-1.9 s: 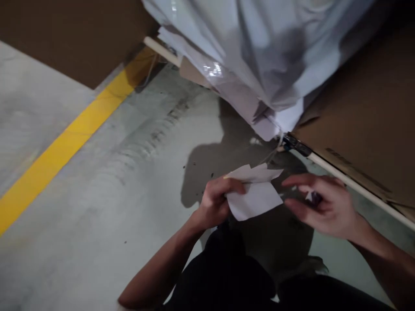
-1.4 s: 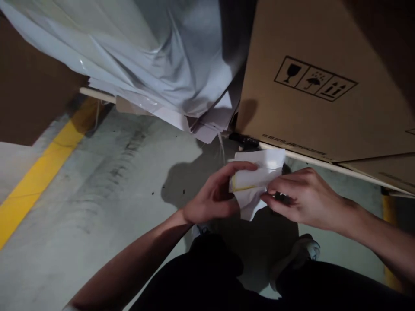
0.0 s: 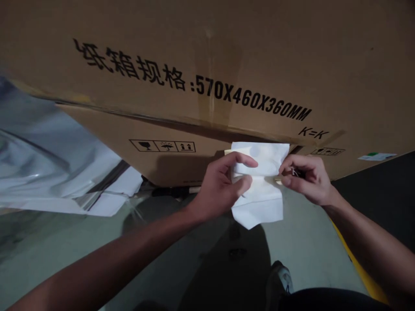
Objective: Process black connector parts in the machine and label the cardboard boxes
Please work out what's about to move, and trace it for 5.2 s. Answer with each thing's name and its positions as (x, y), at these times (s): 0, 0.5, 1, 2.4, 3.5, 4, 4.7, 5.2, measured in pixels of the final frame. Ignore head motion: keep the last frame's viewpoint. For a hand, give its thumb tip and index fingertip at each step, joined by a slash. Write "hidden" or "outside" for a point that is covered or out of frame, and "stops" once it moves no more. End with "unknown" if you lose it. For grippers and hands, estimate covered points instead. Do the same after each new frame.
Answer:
bunch of white and yellow sticker sheets: (258, 183) (254, 182) (249, 164) (255, 166) (256, 181) (252, 179) (288, 176) (271, 165)
green oval RoHS sticker: hidden (262, 186) (262, 173) (260, 174) (265, 180) (262, 174) hidden hidden
left hand: (252, 178)/(254, 170) (263, 179)/(250, 148) (263, 170)/(238, 123) (258, 166)/(250, 147) (263, 172)/(249, 155) (259, 168)/(249, 154) (283, 163)/(280, 121) (268, 151)/(264, 112)
right hand: (275, 178)/(279, 178) (282, 204)/(275, 216) (263, 179)/(263, 168) (270, 174)/(267, 175) (261, 186)/(271, 187) (267, 174)/(264, 174) unknown

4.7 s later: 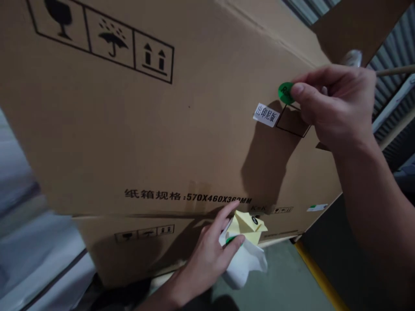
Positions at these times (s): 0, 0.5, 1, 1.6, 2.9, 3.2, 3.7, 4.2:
bunch of white and yellow sticker sheets: (244, 246) (233, 239) (233, 238) (233, 237) (236, 239) (229, 236) (236, 231) (232, 225)
green oval RoHS sticker: (287, 92) (273, 99) (271, 99) (272, 99) (267, 98) (271, 98) hidden hidden
left hand: (240, 236)/(236, 204) (230, 228)/(227, 198) (230, 225)/(227, 197) (230, 225)/(225, 197) (232, 228)/(225, 193) (227, 228)/(210, 184) (231, 235)/(221, 198) (230, 232)/(213, 194)
right hand: (282, 87)/(285, 89) (267, 91)/(271, 94) (262, 93)/(271, 96) (270, 93)/(273, 96) (269, 91)/(284, 116) (272, 174)/(284, 193) (253, 222)/(253, 223) (239, 241)/(235, 227)

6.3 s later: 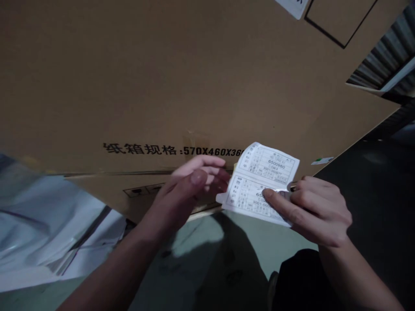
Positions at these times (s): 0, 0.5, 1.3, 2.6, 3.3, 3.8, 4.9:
bunch of white and yellow sticker sheets: (261, 184) (240, 181) (251, 186) (252, 213) (255, 225) (250, 193) (286, 114)
white printed label: (269, 164) (240, 166) (254, 174) hidden (244, 196) (346, 89) (349, 23)
left hand: (210, 176)/(224, 162) (236, 185)/(213, 139) (248, 182)/(233, 184) (238, 206)/(253, 201) (244, 214)/(257, 200) (235, 198)/(271, 166) (256, 124)/(297, 39)
right hand: (276, 199)/(265, 194) (278, 204)/(262, 198) (259, 188)/(255, 182) unknown

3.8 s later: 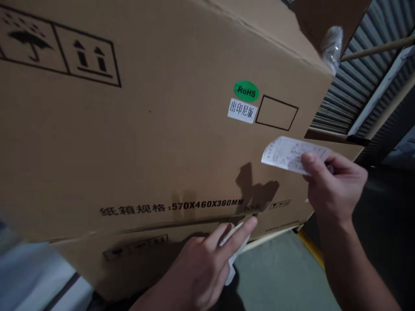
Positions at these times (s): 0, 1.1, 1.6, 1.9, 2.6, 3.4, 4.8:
bunch of white and yellow sticker sheets: (233, 251) (253, 177) (253, 179) (252, 180) (250, 173) (239, 190) (210, 252)
white printed label: (295, 155) (282, 123) (282, 123) (282, 124) (278, 122) (266, 110) hidden
left hand: (219, 257)/(251, 219) (232, 184)/(253, 129) (231, 187)/(253, 132) (230, 185)/(247, 129) (232, 171)/(252, 113) (225, 186)/(246, 144) (206, 261)/(200, 216)
right hand: (300, 158)/(301, 164) (290, 117)/(291, 133) (290, 117)/(292, 133) (290, 116)/(290, 133) (291, 117)/(287, 135) (269, 104)/(266, 130) (233, 228)/(235, 230)

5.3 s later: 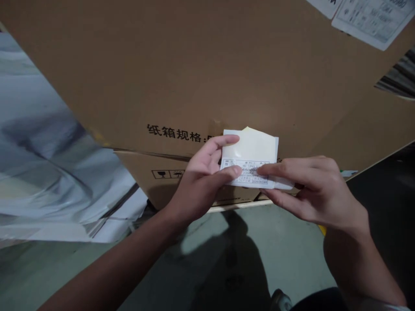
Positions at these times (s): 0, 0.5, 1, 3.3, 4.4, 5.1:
bunch of white and yellow sticker sheets: (250, 159) (263, 154) (244, 167) hidden (253, 174) (253, 174)
small round black sticker: hidden hidden hidden hidden outside (412, 16)
left hand: (246, 169)/(238, 141) (247, 167)/(249, 168) (245, 156)/(236, 138) unknown
right hand: (266, 191)/(258, 177) (278, 141)/(276, 153) (263, 142)/(262, 157) (286, 178)/(289, 174) (405, 15)/(404, 30) (397, 22)/(401, 30)

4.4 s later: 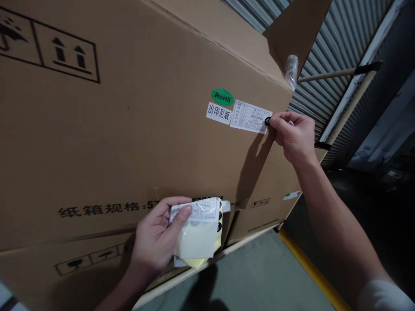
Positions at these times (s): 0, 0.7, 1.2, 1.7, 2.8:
bunch of white and yellow sticker sheets: (198, 231) (198, 231) (197, 232) (199, 240) hidden
right hand: (267, 117)/(271, 122) (266, 118)/(269, 122) (264, 120)/(281, 131) (263, 146)/(279, 158) unknown

